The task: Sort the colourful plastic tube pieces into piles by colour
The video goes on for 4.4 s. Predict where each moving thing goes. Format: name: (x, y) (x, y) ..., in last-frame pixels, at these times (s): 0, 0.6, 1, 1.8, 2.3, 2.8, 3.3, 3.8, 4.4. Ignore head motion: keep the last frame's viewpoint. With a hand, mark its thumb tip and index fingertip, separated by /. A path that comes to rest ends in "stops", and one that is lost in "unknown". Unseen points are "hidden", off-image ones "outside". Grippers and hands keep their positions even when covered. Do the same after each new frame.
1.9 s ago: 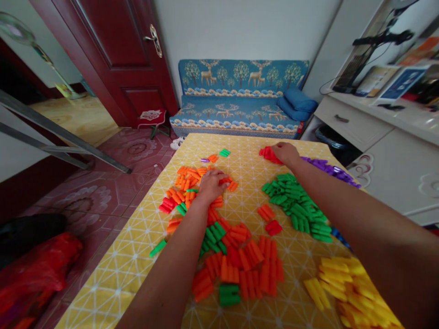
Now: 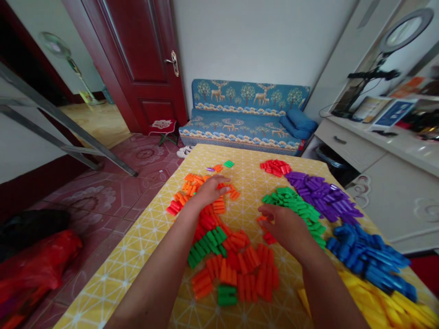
bunch of red tube pieces: hidden hidden hidden (224, 213) (234, 212) (239, 214) (243, 214) stops
heap of mostly orange tube pieces: (218, 236) (211, 235) (206, 222) stops
left hand: (229, 188)/(230, 181) (205, 203)/(208, 197) (198, 220)/(202, 211) (217, 200)/(217, 196) (226, 209)/(223, 204) (219, 205)/(220, 205) (182, 207)/(184, 196) (223, 196)/(223, 202) (234, 213)/(240, 208)
right hand: (265, 220)/(260, 211) (228, 265)/(244, 228) (219, 222)/(234, 200) (227, 219)/(225, 213) (230, 214)/(234, 205) (230, 214)/(242, 201) (235, 211)/(246, 201) (235, 213)/(245, 200) (236, 211)/(240, 205)

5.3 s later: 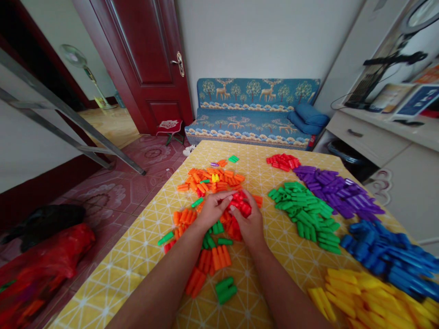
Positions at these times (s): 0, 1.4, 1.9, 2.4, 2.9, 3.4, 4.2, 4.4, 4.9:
bunch of red tube pieces: (240, 204) hidden (287, 158) (287, 158) hidden hidden hidden hidden hidden
bunch of red tube pieces: hidden hidden hidden hidden hidden hidden (252, 202) (258, 207) (256, 230)
left hand: (235, 198)/(239, 194) (238, 191)/(240, 188) (238, 192)/(240, 188) (238, 191)/(240, 188) (237, 192)/(239, 190) (230, 193)/(238, 192) (202, 187)/(204, 186) (198, 195)/(204, 190) (203, 191)/(207, 186)

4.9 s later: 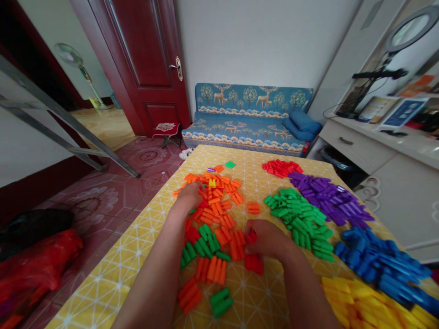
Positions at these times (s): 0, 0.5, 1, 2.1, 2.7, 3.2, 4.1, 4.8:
bunch of red tube pieces: (252, 238) (247, 230) (235, 204) (219, 216) (233, 211) (242, 208) (241, 202) (246, 204)
left hand: (199, 197)/(203, 192) (206, 207)/(208, 192) (223, 195)/(222, 190) (208, 190)/(209, 183) (206, 183)/(207, 180) (218, 190)/(218, 197) (227, 187)/(232, 184) (237, 192)/(240, 184)
right hand: (253, 250)/(251, 237) (244, 234)/(244, 227) (238, 195)/(235, 192) (209, 225)/(207, 222) (194, 234)/(194, 231) (237, 196)/(241, 196) (247, 190)/(244, 189) (251, 194)/(250, 192)

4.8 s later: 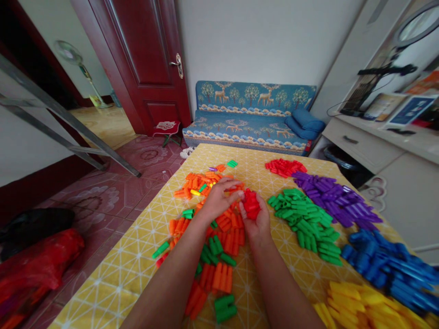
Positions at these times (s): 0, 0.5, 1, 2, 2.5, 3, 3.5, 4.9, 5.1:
bunch of red tube pieces: (250, 205) (276, 155) (297, 150) hidden hidden hidden hidden hidden hidden
heap of mostly orange tube pieces: (212, 223) (212, 223) (212, 223) (212, 223) (212, 223) (212, 223) (212, 228) (210, 205) (210, 205)
left hand: (241, 193)/(244, 185) (232, 195)/(234, 193) (233, 196)/(235, 195) (233, 196)/(236, 195) (232, 196)/(235, 195) (227, 195)/(233, 193) (229, 182)/(231, 180) (224, 212)/(227, 200) (224, 217)/(227, 206)
right hand: (255, 195)/(254, 192) (279, 146)/(275, 146) (292, 150)/(297, 147) unknown

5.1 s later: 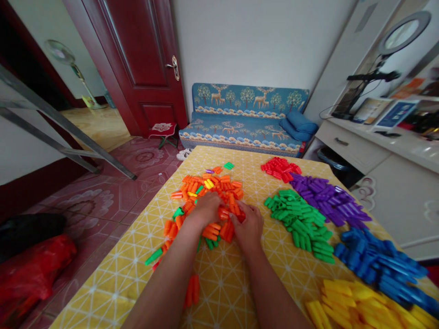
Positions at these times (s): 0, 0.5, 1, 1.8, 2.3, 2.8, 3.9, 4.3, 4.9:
bunch of orange tube pieces: hidden (235, 199) (253, 210) (239, 213) (246, 209) (235, 204) (244, 207) (237, 212) (245, 161)
left hand: (221, 219)/(224, 208) (227, 200)/(228, 190) (209, 201)/(210, 194) (216, 226)/(217, 221) (220, 181)/(228, 184) (219, 182)/(227, 191) (242, 189)/(243, 184) (242, 195)/(245, 197) (228, 187)/(233, 189)
right hand: (234, 213)/(237, 201) (239, 207)/(242, 197) (255, 206)/(255, 202) (237, 217)/(239, 210) (248, 200)/(246, 200) (241, 201)/(243, 193) (247, 202)/(246, 198) (242, 201)/(237, 201) (245, 157)/(245, 157)

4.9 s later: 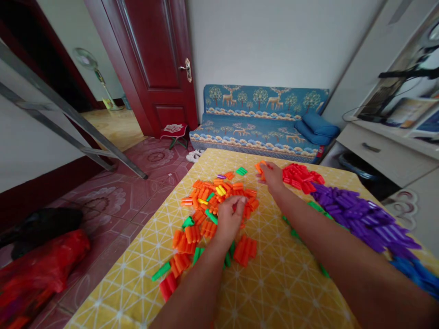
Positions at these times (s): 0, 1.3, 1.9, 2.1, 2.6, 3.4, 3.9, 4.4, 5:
bunch of orange tube pieces: hidden hidden hidden hidden hidden hidden (239, 237) (246, 227) (248, 228)
green tube piece: hidden (224, 224) (224, 224) (225, 236) (244, 223) (231, 225) (231, 224) hidden hidden
left hand: (244, 199)/(248, 201) (224, 204)/(228, 200) (219, 221)/(217, 220) (221, 232)/(227, 219) (231, 218)/(232, 216) (223, 244)/(235, 228) (227, 242)/(234, 222) (247, 214)/(247, 208) (250, 214)/(250, 212)
right hand: (261, 164)/(260, 164) (252, 209)/(252, 202) (234, 232)/(230, 220) (228, 238)/(227, 221) (238, 226)/(236, 214) (234, 221)/(237, 217) (236, 221)/(237, 218) (255, 210)/(239, 214) (253, 210)/(241, 214)

